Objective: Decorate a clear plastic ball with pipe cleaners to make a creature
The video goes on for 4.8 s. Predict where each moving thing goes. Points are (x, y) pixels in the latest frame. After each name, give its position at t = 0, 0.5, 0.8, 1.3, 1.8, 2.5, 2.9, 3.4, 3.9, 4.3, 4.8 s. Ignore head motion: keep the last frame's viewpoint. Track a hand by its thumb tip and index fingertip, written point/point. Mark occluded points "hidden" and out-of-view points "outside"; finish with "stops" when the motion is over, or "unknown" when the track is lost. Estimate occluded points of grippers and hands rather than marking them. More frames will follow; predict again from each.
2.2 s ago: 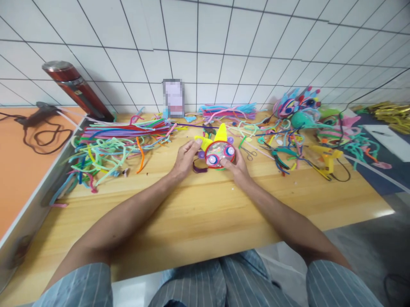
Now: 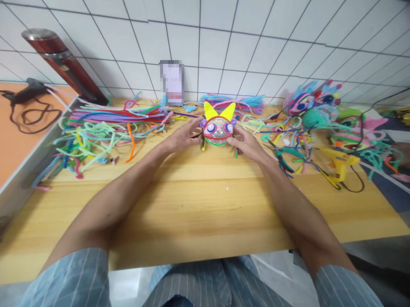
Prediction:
decorated plastic ball creature with yellow ears: (218, 130) (219, 132) (226, 124) (229, 122) (229, 122) (230, 122) (226, 123) (226, 126) (226, 127) (223, 128) (222, 129)
left hand: (204, 145)/(207, 123) (212, 149)/(211, 133) (221, 138)/(215, 115) (222, 134)/(213, 115) (221, 133)/(214, 113) (220, 132)/(215, 115) (215, 128)/(212, 114) (218, 134)/(214, 118) (217, 134)/(214, 120) (215, 134)/(212, 122) (215, 135)/(212, 124)
right hand: (224, 139)/(223, 131) (225, 139)/(226, 134) (235, 134)/(233, 130) (239, 136)/(235, 129) (239, 135)/(235, 128) (241, 134)/(238, 128) (237, 134)/(232, 129) (227, 139)/(226, 125) (226, 137)/(227, 125) (223, 139)/(223, 129) (219, 138)/(227, 126)

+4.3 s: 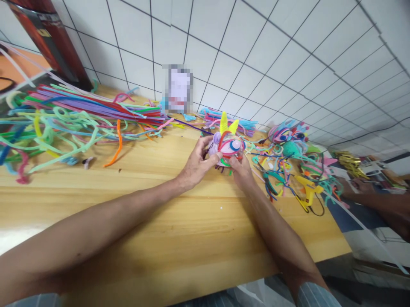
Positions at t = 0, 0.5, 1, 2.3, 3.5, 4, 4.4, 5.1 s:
decorated plastic ball creature with yellow ears: (227, 146) (226, 147) (225, 147) (224, 151) (224, 150) (223, 149) (215, 147) (222, 146)
left hand: (223, 152)/(216, 138) (221, 152)/(215, 139) (222, 153)/(213, 139) (221, 156)/(216, 143) (224, 158)/(214, 144) (213, 143)/(218, 145) (204, 135)/(216, 144) (214, 140)/(218, 140)
right hand: (228, 158)/(224, 146) (223, 155)/(228, 143) (223, 156)/(228, 143) (222, 159)/(233, 137) (229, 160)/(233, 134) (248, 150)/(245, 132) (271, 148)/(262, 144) (235, 155)/(236, 144)

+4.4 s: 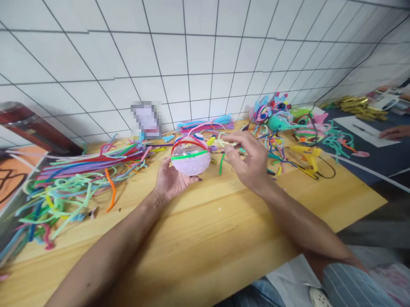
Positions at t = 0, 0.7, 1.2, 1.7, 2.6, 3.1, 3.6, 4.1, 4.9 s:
decorated plastic ball creature with yellow ears: (190, 158) (194, 155) (200, 165) (204, 170) (204, 175) (205, 175) (205, 174) (206, 175) (203, 177)
yellow hot glue gun: (309, 154) (309, 154) (309, 154) (309, 154) (309, 154) (309, 154) (308, 153) (319, 139) (236, 179)
left hand: (174, 153)/(193, 154) (182, 154)/(192, 150) (201, 165)/(196, 162) unknown
right hand: (224, 144)/(219, 142) (209, 158)/(205, 148) (202, 178)/(195, 151) (208, 181)/(201, 153) (203, 188)/(198, 154) (242, 161)/(240, 150) (300, 159)/(308, 161) (301, 144)/(300, 147) (238, 183)/(229, 177)

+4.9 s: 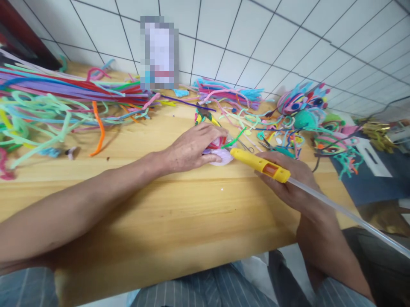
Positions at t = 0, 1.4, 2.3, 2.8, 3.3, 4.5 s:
yellow hot glue gun: (263, 165) (258, 160) (258, 160) (259, 159) (299, 156) hidden
left hand: (221, 159)/(228, 139) (220, 161)/(230, 143) (221, 160)/(229, 143) (221, 160)/(230, 142) (221, 162)/(226, 146) (218, 162)/(222, 149)
right hand: (258, 170)/(251, 160) (255, 168)/(250, 160) (255, 168)/(250, 163) (254, 166)/(252, 162) (279, 163)/(274, 163) unknown

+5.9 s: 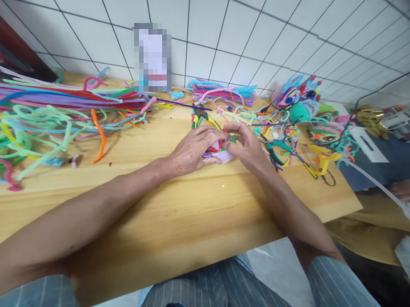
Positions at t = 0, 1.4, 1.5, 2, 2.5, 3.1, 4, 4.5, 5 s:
decorated plastic ball creature with yellow ears: (217, 149) (223, 146) (223, 146) (221, 142) (218, 136) (218, 139) (219, 140) stops
left hand: (221, 163)/(226, 141) (225, 162)/(213, 170) (226, 164)/(217, 166) (231, 146)/(219, 133) (221, 143)/(213, 133) (219, 146)/(214, 130) (219, 145)/(213, 127) (215, 155)/(213, 134) (221, 146)/(210, 140)
right hand: (221, 143)/(223, 130) (225, 144)/(227, 131) (226, 143)/(227, 130) (222, 143)/(228, 126) (213, 144)/(226, 123) (209, 143)/(221, 127) (215, 148)/(221, 126) (212, 155)/(224, 125) (216, 149)/(228, 127)

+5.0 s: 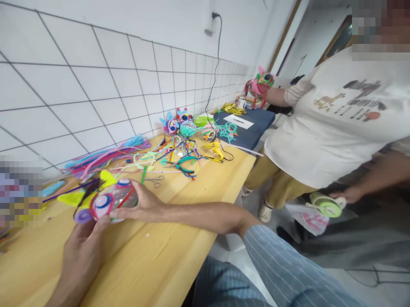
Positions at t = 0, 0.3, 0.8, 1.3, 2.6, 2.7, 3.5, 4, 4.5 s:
left hand: (112, 208)/(109, 206) (110, 212)/(114, 200) (108, 216)/(110, 197) (111, 217)/(112, 195) (87, 214)/(106, 199) (85, 216)/(106, 198) (89, 215)/(106, 197) (88, 217)/(108, 197) (86, 217)/(99, 196)
right hand: (98, 218)/(115, 185) (104, 213)/(116, 186) (108, 211)/(119, 180) (113, 206)/(119, 179) (127, 183)/(129, 175) (127, 182)/(128, 175) (118, 189)/(119, 186) (117, 192)/(120, 185) (124, 186)/(131, 176)

